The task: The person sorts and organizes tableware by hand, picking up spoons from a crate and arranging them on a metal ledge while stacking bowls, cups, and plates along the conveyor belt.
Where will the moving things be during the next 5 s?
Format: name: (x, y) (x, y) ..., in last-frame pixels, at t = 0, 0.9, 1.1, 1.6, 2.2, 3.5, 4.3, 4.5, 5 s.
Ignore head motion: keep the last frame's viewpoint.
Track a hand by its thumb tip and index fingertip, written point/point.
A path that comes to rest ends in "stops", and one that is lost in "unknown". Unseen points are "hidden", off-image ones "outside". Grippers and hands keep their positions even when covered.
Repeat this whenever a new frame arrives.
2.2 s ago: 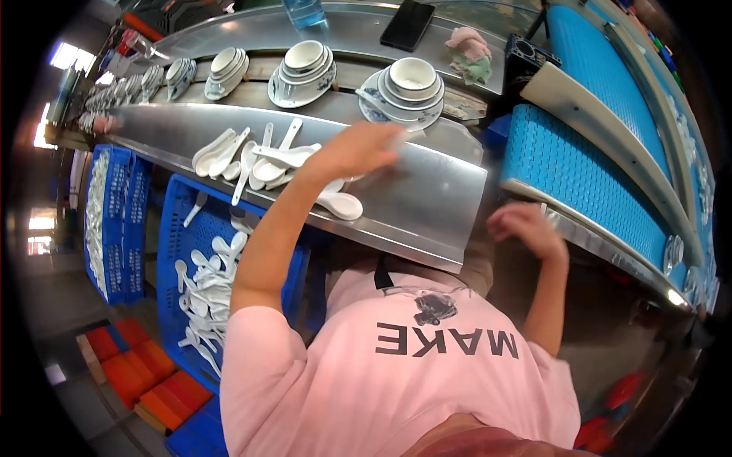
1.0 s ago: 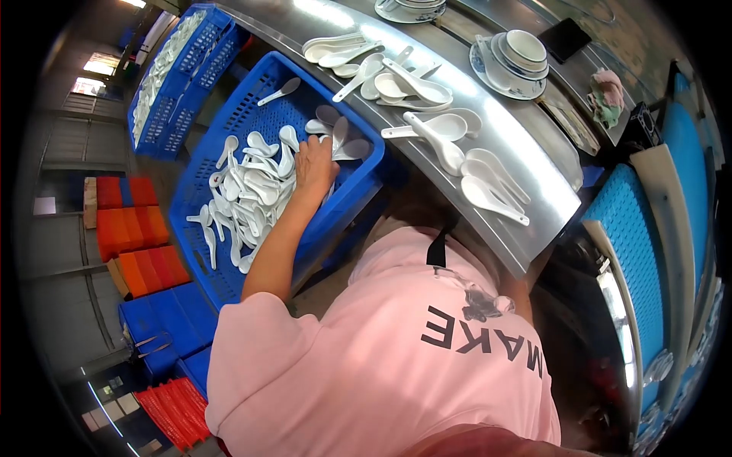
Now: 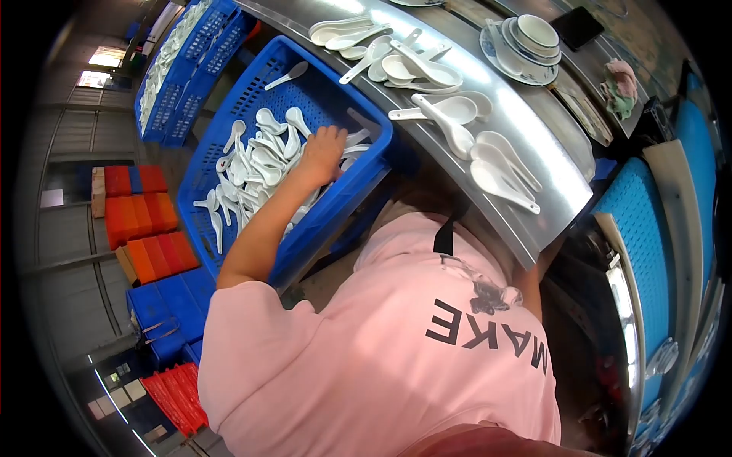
stacked plate, bowls and cup set: (662, 358) (662, 358) (662, 358) (662, 358) (664, 316) (635, 185) (586, 115) stops
bunch of white ceramic spoons: (349, 146) (471, 97) (543, 147) (521, 151) stops
white ceramic spoon: hidden hidden hidden hidden hidden (260, 128) (415, 49) (578, 115) (596, 134)
left hand: (340, 169)/(343, 134) (463, 107)/(487, 82) (530, 147)/(545, 136) (441, 103)/(452, 65) (248, 182)/(236, 192) (259, 125)/(254, 121) (361, 24)/(359, 19) (559, 80)/(542, 79) (522, 95)/(513, 91)
right hand: (526, 234)/(521, 233) (524, 192)/(519, 195) (525, 203)/(519, 205) (583, 262)/(580, 244) (679, 323)/(679, 338) (658, 217)/(662, 202) (656, 253)/(659, 249) stops

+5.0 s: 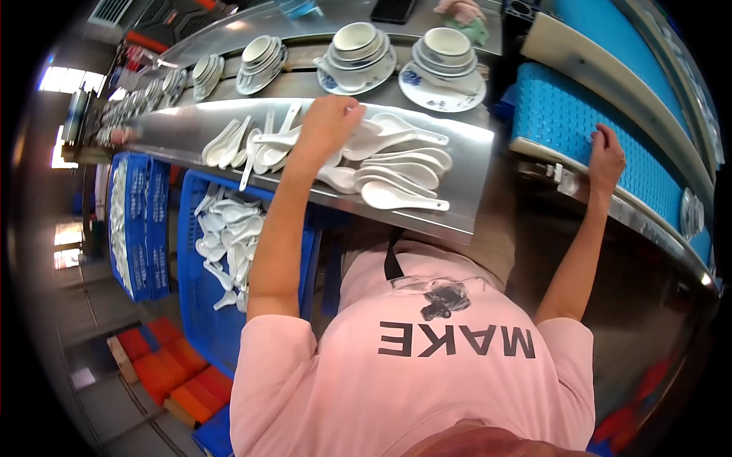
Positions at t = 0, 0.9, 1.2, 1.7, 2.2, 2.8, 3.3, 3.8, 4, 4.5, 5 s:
stacked plate, bowls and cup set: (691, 214) (691, 214) (691, 214) (691, 214) (691, 214) (662, 174) (655, 173) stops
few white ceramic spoons: hidden hidden hidden hidden hidden hidden hidden (245, 310) (227, 316) (209, 254) (237, 229)
left hand: (358, 109)/(354, 109) (244, 314)/(241, 317) (276, 323)/(258, 314) (266, 285)/(256, 283) (229, 255)/(213, 249) (236, 248)/(211, 243) (217, 284)/(213, 284) (254, 311)/(244, 312) (231, 313)/(233, 317) (224, 256)/(210, 262) (255, 242)/(230, 228)
right hand: (601, 132)/(599, 126) (596, 130)/(597, 124) (595, 131)/(595, 123) (601, 134)/(602, 127) (608, 139)/(609, 131) (635, 163)/(638, 155) (637, 154)/(636, 145) unknown

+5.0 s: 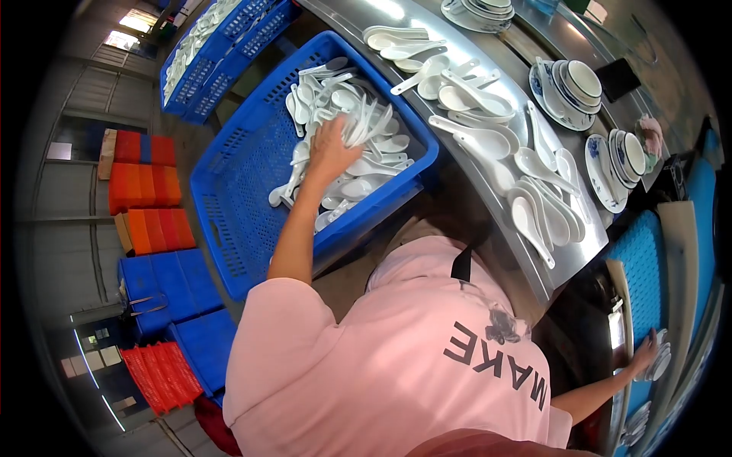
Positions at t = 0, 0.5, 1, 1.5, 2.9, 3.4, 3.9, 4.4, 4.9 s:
white ceramic spoon: hidden hidden (260, 166) (338, 122) hidden hidden hidden hidden hidden
left hand: (360, 147)/(346, 115) (288, 251)/(283, 243) (257, 156)/(258, 161) (348, 132)/(335, 117) unknown

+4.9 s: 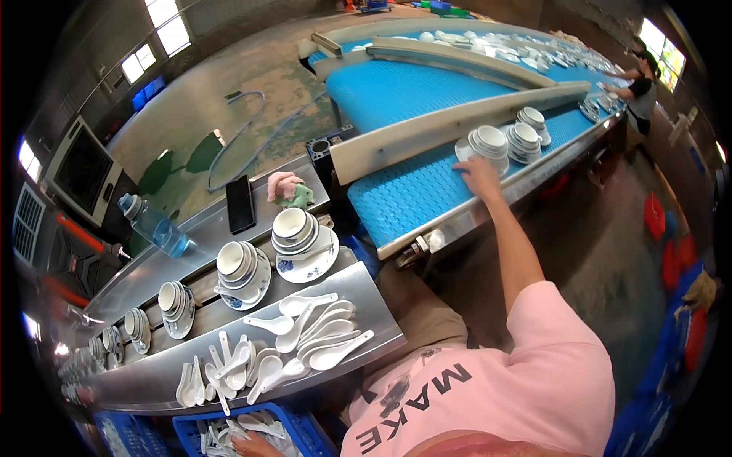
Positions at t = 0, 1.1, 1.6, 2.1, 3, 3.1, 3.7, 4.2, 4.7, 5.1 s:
stacked plate, bowls and cup set: (484, 150) (483, 150) (482, 148) (442, 169) (442, 169) (442, 169) (442, 169) (410, 191) (366, 214) (332, 235)
bunch of white ceramic spoons: hidden hidden hidden hidden (237, 431) (231, 437) outside (210, 449) stops
left hand: (243, 433)/(242, 441) (246, 426)/(238, 434) (247, 430)/(237, 439) (249, 429)/(237, 437) (245, 435)/(232, 438) (238, 437)/(229, 443) (219, 453)/(216, 454) (214, 443)/(211, 438) (218, 442)/(214, 438) (219, 438)/(215, 434)
right hand: (465, 175)/(456, 167) (465, 175)/(457, 168) (465, 174)/(456, 168) (443, 238)/(431, 236) (371, 314)/(367, 307) (384, 313)/(379, 307) (433, 147)/(425, 132) (404, 183)/(396, 175) (368, 192)/(360, 183) (336, 212)/(332, 206)

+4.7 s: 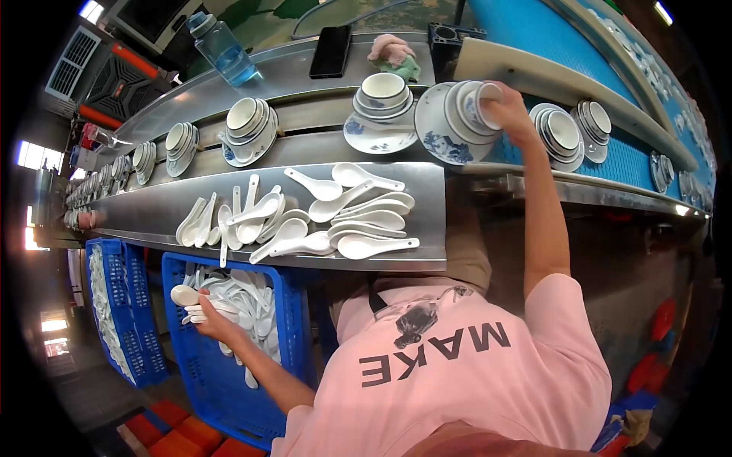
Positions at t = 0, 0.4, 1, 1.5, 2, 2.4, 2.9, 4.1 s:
stacked plate, bowls and cup set: (460, 120) (416, 121) (408, 120) stops
stacked plate, bowls and cup set: (557, 136) (557, 136) (517, 128) (481, 121) (441, 122) (417, 121) stops
stacked plate, bowls and cup set: (591, 129) (591, 129) (591, 129) (591, 129) (591, 129) (591, 129) (488, 108) (414, 121)
bunch of white ceramic spoons: (192, 303) (195, 299) (189, 236) (297, 182) (300, 153) (265, 148) (224, 146) (320, 151)
left hand: (200, 298)/(199, 292) (204, 295)/(200, 288) (202, 240)/(186, 234) (295, 193)/(290, 171) (340, 161)/(348, 146) (308, 137)/(306, 122) (235, 140)/(227, 133) (345, 144)/(352, 136)
right hand: (487, 102)/(481, 89) (438, 102)/(436, 94) (518, 116)/(505, 91) (501, 109)/(497, 97) (465, 103)/(463, 92) (478, 87)/(474, 73) (507, 100)/(506, 86) (439, 104)/(439, 97)

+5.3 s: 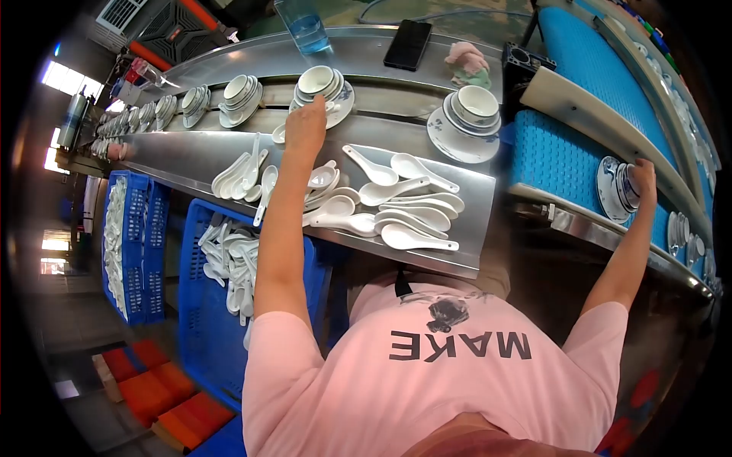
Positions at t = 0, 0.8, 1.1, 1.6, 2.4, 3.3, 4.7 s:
stacked plate, bowls and cup set: (465, 123) (398, 99) (362, 94) (340, 94) stops
stacked plate, bowls and cup set: (619, 189) (487, 126) (441, 116) (415, 114) stops
stacked plate, bowls and cup set: (678, 233) (678, 233) (678, 233) (678, 233) (678, 233) (624, 197) (361, 95)
bunch of white ceramic spoons: (292, 126) (349, 115) (320, 116) (302, 124) (258, 130) (257, 117) (271, 98)
left hand: (317, 112)/(318, 111) (369, 100)/(368, 102) (336, 90)/(334, 94) (309, 91)/(308, 100) (244, 100)/(243, 108) (252, 97)/(255, 98) (281, 104)/(285, 101)
right hand: (637, 163)/(638, 159) (521, 122)/(515, 110) (469, 101)/(468, 90) (467, 95)/(467, 90) (523, 112)/(515, 99) (641, 201)/(635, 198) (540, 152)/(539, 145)

